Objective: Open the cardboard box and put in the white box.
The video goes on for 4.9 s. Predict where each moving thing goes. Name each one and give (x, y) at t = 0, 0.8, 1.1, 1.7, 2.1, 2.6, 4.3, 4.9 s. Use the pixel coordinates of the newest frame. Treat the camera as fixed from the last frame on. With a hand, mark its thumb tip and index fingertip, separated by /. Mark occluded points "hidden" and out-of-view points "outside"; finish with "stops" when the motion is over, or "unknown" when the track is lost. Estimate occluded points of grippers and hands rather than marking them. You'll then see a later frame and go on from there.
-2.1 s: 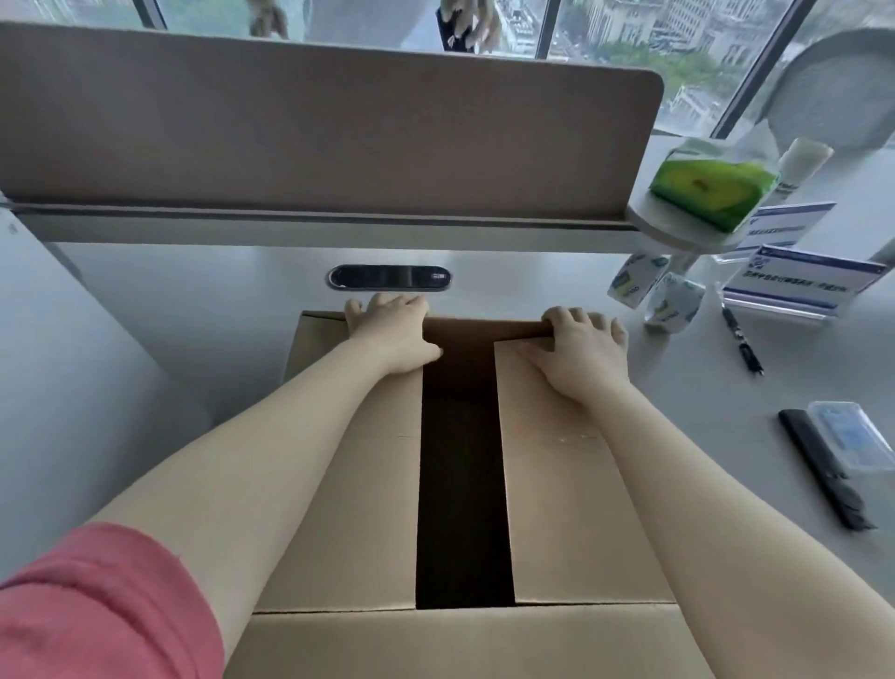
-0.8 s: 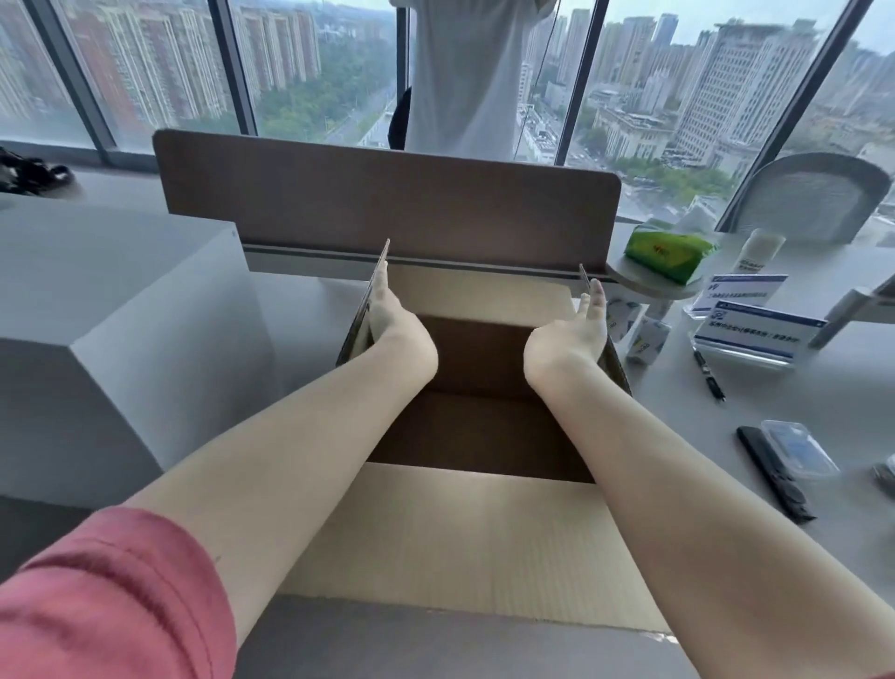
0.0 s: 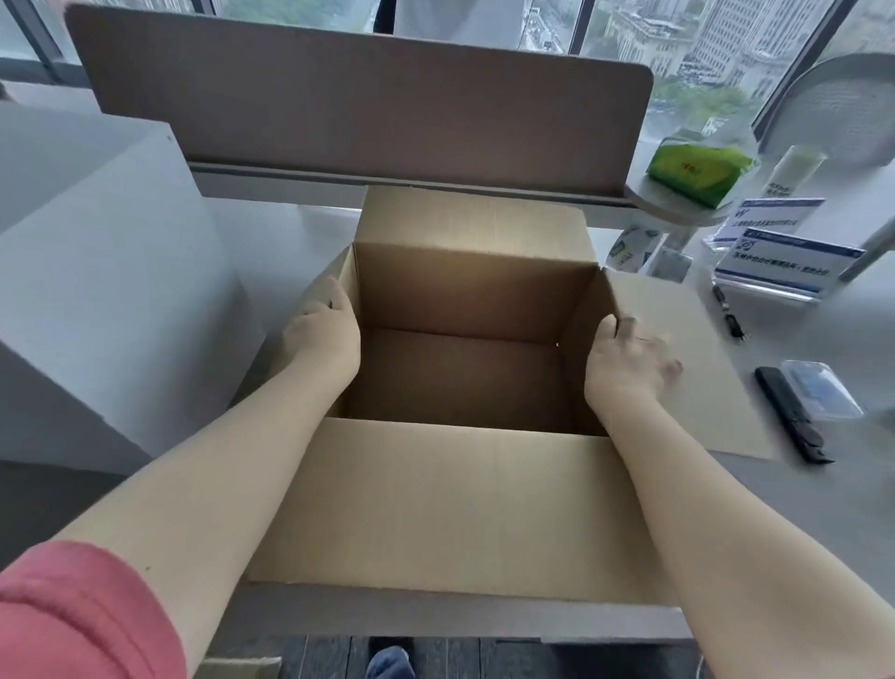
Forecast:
brown cardboard box: (473, 378) (483, 351) (492, 322) stops
white product box: (105, 266) (105, 266) (105, 266) (105, 266) outside outside hidden (517, 302)
left hand: (324, 339)/(323, 270) (339, 278)/(322, 249) (7, 251)/(36, 237) outside outside outside unknown
right hand: (610, 364)/(616, 314) (515, 316)/(522, 294) (300, 288)/(316, 269) (5, 312)/(82, 251) (97, 212)/(84, 248) (88, 229)/(47, 259) unknown

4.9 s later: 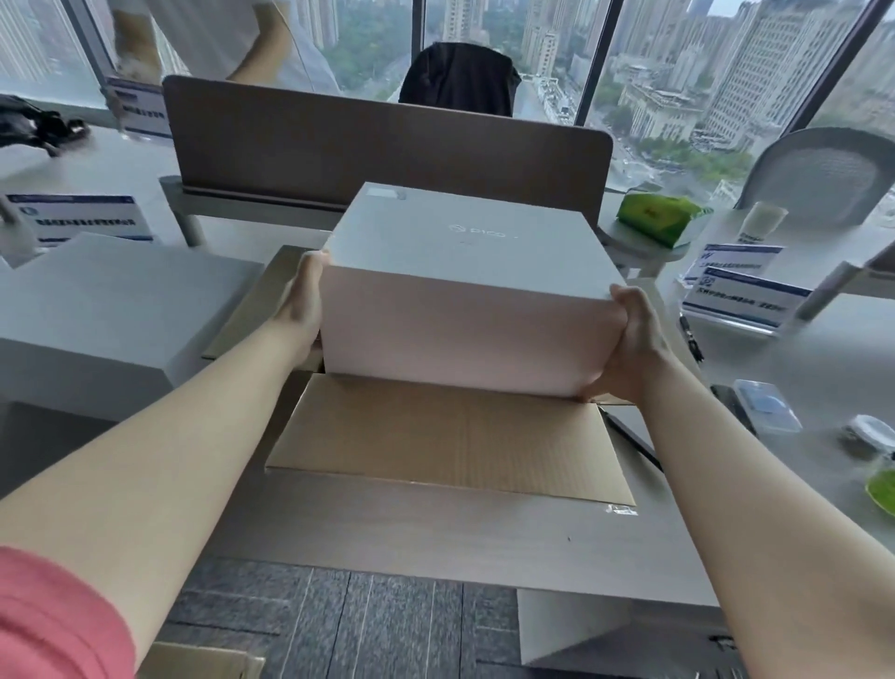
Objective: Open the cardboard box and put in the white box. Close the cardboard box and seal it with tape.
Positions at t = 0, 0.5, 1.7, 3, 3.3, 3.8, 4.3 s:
brown cardboard box: (459, 413) (459, 413) (431, 370) (480, 364) (457, 358) (446, 367) (456, 350)
white product box: (473, 291) (459, 317) (473, 318) stops
left hand: (330, 260)/(354, 282) (344, 309)/(332, 314) (326, 364)/(320, 372) (430, 391)/(407, 359) (438, 415)/(411, 354) (419, 376)/(426, 347) (434, 294)/(396, 236)
right hand: (597, 288)/(575, 309) (562, 337)/(561, 350) (497, 381)/(504, 388) (577, 404)/(611, 380) (565, 392)/(560, 381) (648, 383)/(620, 398) (592, 315)/(601, 317)

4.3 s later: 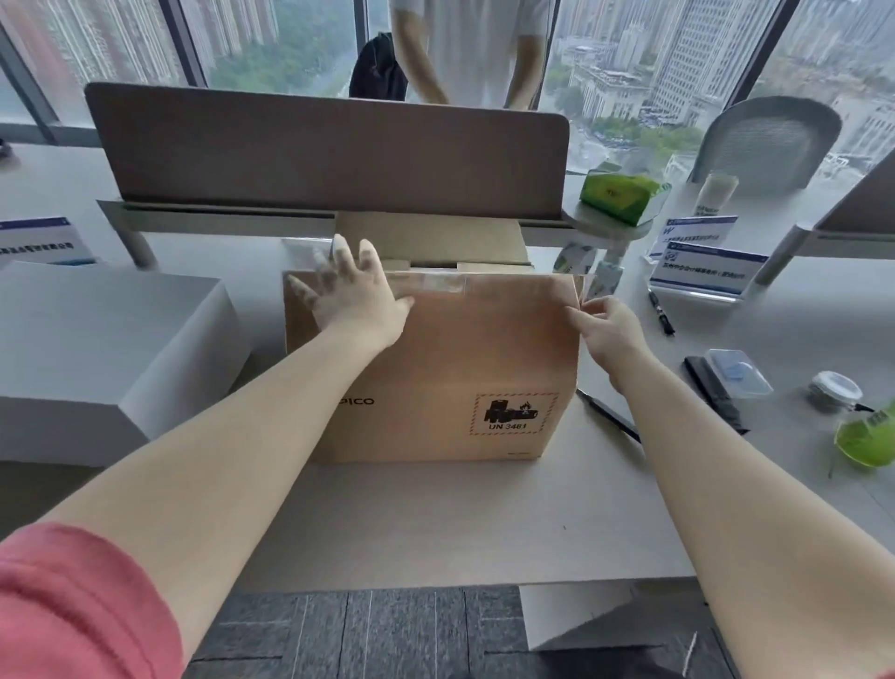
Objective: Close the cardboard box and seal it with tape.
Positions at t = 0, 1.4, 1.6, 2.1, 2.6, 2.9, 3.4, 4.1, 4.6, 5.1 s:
brown cardboard box: (434, 350) (437, 342) (434, 328) (431, 356) (438, 358) stops
left hand: (405, 294)/(359, 238) (358, 213)/(338, 229) (336, 171)/(325, 206) (334, 275)/(338, 270) (360, 279)/(349, 280) (438, 236)/(435, 243) (527, 223)/(525, 228) (570, 217)/(574, 222) (581, 217)/(575, 221) (597, 212)/(594, 216)
right hand: (567, 301)/(576, 302) (498, 232)/(528, 237) (516, 191)/(521, 219) (535, 281)/(528, 277) (528, 280)/(526, 289) (563, 259)/(563, 270) (603, 257)/(603, 252) (571, 255)/(565, 260) (577, 251)/(568, 260) (584, 251)/(579, 251)

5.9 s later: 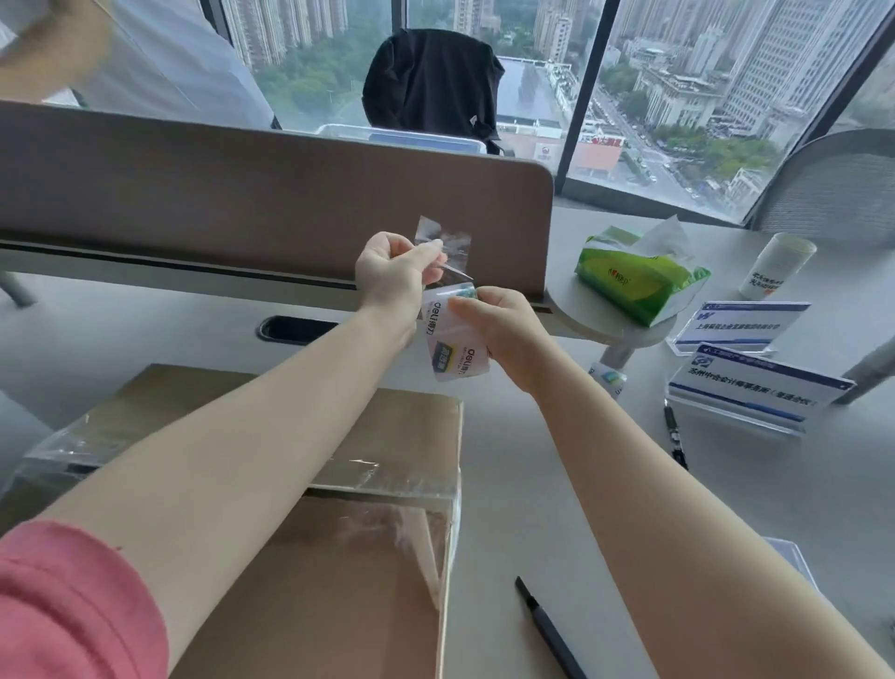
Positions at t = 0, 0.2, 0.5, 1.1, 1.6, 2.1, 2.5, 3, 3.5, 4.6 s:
roll of clear tape: (456, 333) (389, 324) (259, 336) (149, 367) (123, 428) (93, 416) (109, 468) (154, 472) (150, 466) (124, 469)
left hand: (434, 242)/(416, 248) (356, 217)/(340, 212) (230, 241)/(214, 247) (65, 312)/(23, 320) (34, 339)/outside (9, 352)/outside outside (81, 427)/(39, 466) (102, 445)/(50, 487) (97, 414)/(154, 423)
right hand: (449, 304)/(445, 315) (384, 297)/(388, 310) (257, 313)/(257, 328) (133, 311)/(158, 310) (89, 371)/(113, 399) (29, 344)/(33, 371) (68, 404)/(79, 415) (102, 418)/(109, 424) (98, 398)/(110, 436) (139, 398)/(137, 443)

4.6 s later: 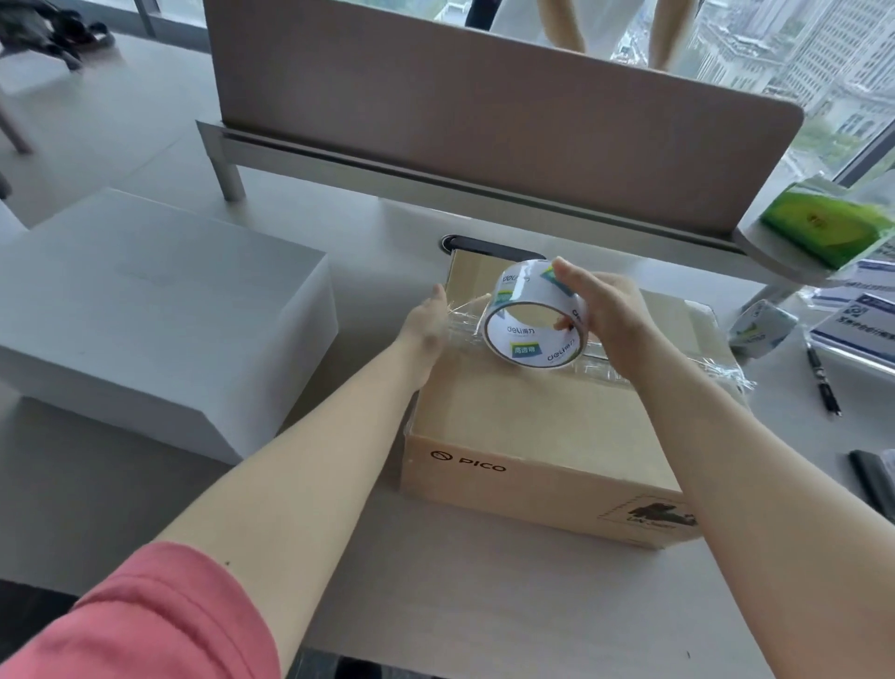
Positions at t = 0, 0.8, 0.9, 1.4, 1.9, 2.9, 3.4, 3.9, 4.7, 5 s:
brown cardboard box: (559, 399) (559, 399) (559, 399) (559, 399) (544, 394) (492, 366) (485, 363) (484, 361) (486, 347) (479, 335)
roll of clear tape: (536, 315) (655, 347) (656, 349) (693, 360) (652, 336) (658, 330) (715, 345) (728, 385) (677, 402) (663, 402)
left hand: (439, 283)/(445, 302) (462, 293)/(443, 279) (493, 289)/(477, 274) (521, 320)/(495, 282) (494, 309)/(472, 272) (507, 296)/(484, 264) (531, 297)/(512, 268) (554, 308)/(522, 268) (614, 325)/(582, 274) (610, 315)/(577, 269)
right hand: (547, 262)/(545, 297) (636, 290)/(649, 324) (652, 300)/(637, 332) (647, 300)/(719, 321) (661, 282)/(689, 311) (646, 271)/(707, 298) (693, 294)/(762, 316) (690, 334)/(745, 347) (652, 351)/(699, 369) (656, 350)/(671, 379)

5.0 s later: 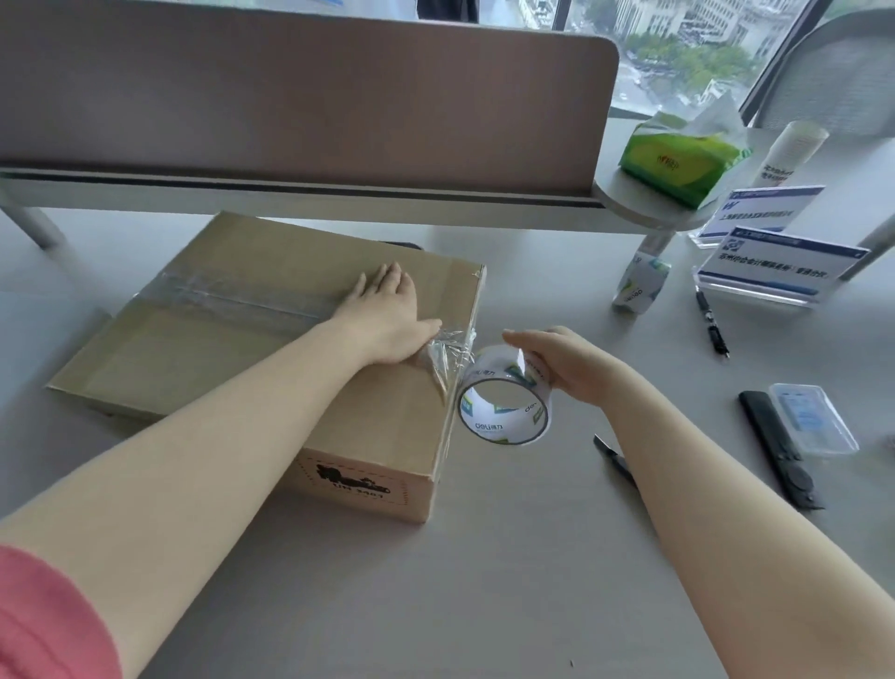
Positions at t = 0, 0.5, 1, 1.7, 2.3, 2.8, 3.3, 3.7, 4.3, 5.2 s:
brown cardboard box: (287, 364) (281, 354) (318, 374) (339, 379) stops
roll of clear tape: (505, 398) (532, 403) (524, 403) (526, 405) (518, 396) (508, 403) (527, 407) (528, 406) (521, 406) (521, 412)
black utility knife: (618, 465) (618, 465) (618, 465) (618, 465) (625, 461) (600, 482) (599, 394) (579, 363) (552, 353) (559, 326)
left hand: (436, 312)/(402, 264) (470, 317)/(443, 269) (471, 318)/(457, 308) (536, 386)/(536, 378) (539, 403)/(547, 413) (526, 409)/(497, 398) (550, 395)/(459, 369) (547, 399)/(487, 366) (537, 406)/(498, 379) (536, 408)/(501, 382)
right hand: (494, 340)/(507, 372) (506, 356)/(548, 363) (506, 359)/(533, 376) (515, 370)/(527, 376) (626, 466)/(609, 449) (603, 479)/(603, 453) (591, 382)/(578, 370) (561, 350)/(562, 344) (537, 350)/(505, 347) (532, 326)/(514, 323)

